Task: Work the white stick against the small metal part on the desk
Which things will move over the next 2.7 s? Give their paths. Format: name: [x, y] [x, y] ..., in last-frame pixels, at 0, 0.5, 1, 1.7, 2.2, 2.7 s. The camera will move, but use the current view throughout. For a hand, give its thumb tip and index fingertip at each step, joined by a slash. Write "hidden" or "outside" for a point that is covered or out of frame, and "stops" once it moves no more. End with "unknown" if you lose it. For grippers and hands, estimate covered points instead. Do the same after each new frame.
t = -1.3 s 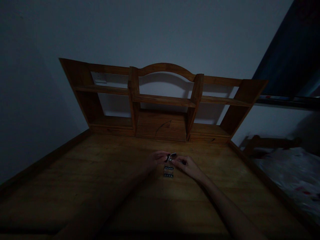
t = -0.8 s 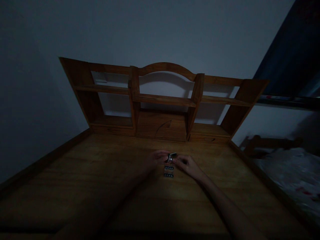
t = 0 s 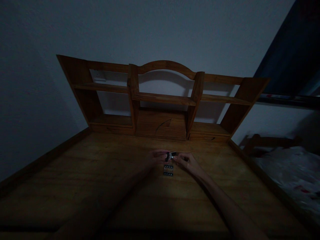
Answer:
right hand: [175, 157]/[178, 165] [174, 158]/[178, 166] [174, 160]/[176, 166] [174, 160]/[177, 167] stops

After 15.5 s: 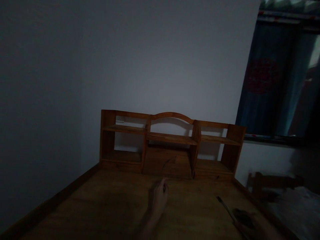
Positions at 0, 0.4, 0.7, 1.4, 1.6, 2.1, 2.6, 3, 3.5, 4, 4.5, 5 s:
silver and black razor handle: hidden hidden hidden [183, 191] [182, 195] [180, 199] [181, 196] [183, 193] [182, 192] [181, 191] [182, 193] [183, 196]
dark razor blade cartridge: hidden hidden hidden [180, 186] [178, 190] [174, 196] [175, 192] [176, 185] [176, 185] [174, 184] [175, 186] [175, 191]
long white stick: hidden [187, 221] [167, 214] [168, 217] stops
left hand: [165, 186]/[168, 179] [167, 186]/[170, 184] [164, 184]/[167, 183] [164, 187]/[166, 186] [166, 187]/[169, 187] [170, 188]/[172, 188] [172, 189]/[172, 193] [170, 182]/[171, 187] [174, 185]/[175, 189] [170, 180]/[173, 184] [174, 185]/[175, 186] [177, 189]/[178, 188]

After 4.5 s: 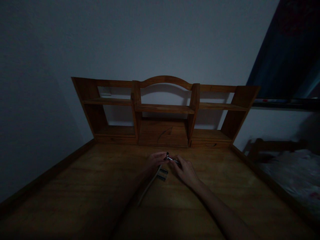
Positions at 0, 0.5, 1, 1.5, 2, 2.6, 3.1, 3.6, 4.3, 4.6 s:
silver and black razor handle: [174, 161] [175, 163] [176, 164] [176, 163] [178, 162] [182, 158] stops
dark razor blade cartridge: [167, 155] [167, 159] [167, 159] [168, 159] [168, 159] [163, 154] [165, 158] [165, 172] stops
left hand: [166, 155]/[168, 154] [168, 158]/[171, 156] [167, 156]/[171, 157] [165, 155]/[171, 157] [166, 159]/[170, 155] [164, 154]/[164, 151] [167, 158]/[166, 158] [165, 171]/[166, 170] [163, 173]/[164, 174] [161, 171]/[165, 168]
right hand: [173, 162]/[171, 160] [172, 162]/[172, 164] [172, 163]/[172, 167] [173, 161]/[172, 164] [174, 159]/[174, 166] [179, 155]/[179, 163] stops

